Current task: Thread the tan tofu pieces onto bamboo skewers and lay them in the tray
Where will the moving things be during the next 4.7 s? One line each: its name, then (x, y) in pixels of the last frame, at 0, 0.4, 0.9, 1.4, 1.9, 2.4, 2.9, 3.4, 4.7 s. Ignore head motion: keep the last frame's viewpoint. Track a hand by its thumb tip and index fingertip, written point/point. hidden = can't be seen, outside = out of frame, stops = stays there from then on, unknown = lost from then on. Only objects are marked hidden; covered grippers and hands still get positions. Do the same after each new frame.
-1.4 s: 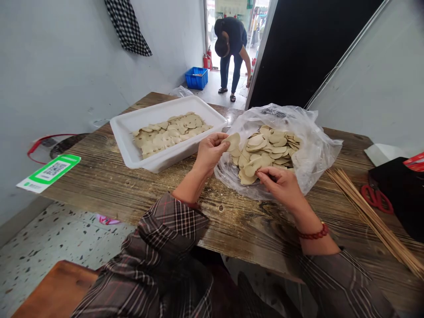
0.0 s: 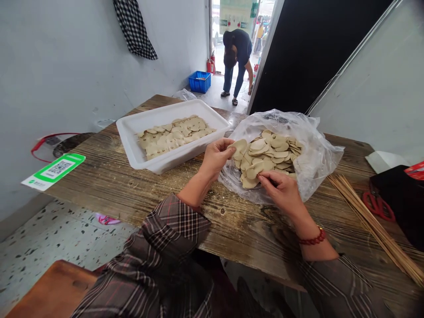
bamboo skewer: hidden (255, 173) (253, 173) (253, 171) (252, 170) (253, 168) (250, 170) (250, 171) (276, 162)
left hand: (238, 149)/(237, 146) (237, 147)/(235, 145) (240, 149)/(237, 147) (240, 149)/(238, 148) (243, 154)/(238, 153) (250, 153)/(252, 152) (246, 148)/(244, 146) (250, 153)/(248, 153) (251, 155)/(251, 155)
right hand: (259, 178)/(256, 181) (260, 178)/(256, 180) (259, 178)/(254, 180) (258, 177)/(254, 180) (257, 177)/(253, 180) (255, 176)/(252, 180) (255, 178)/(250, 178) (256, 177)/(251, 178) (287, 162)/(283, 165)

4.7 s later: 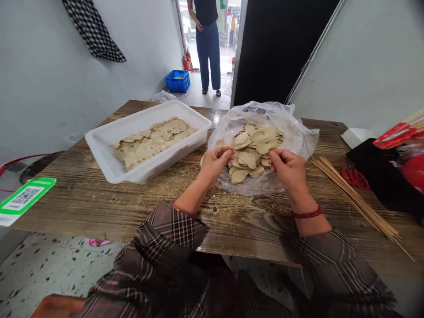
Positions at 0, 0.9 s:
left hand: (235, 151)/(235, 150) (250, 168)/(253, 161)

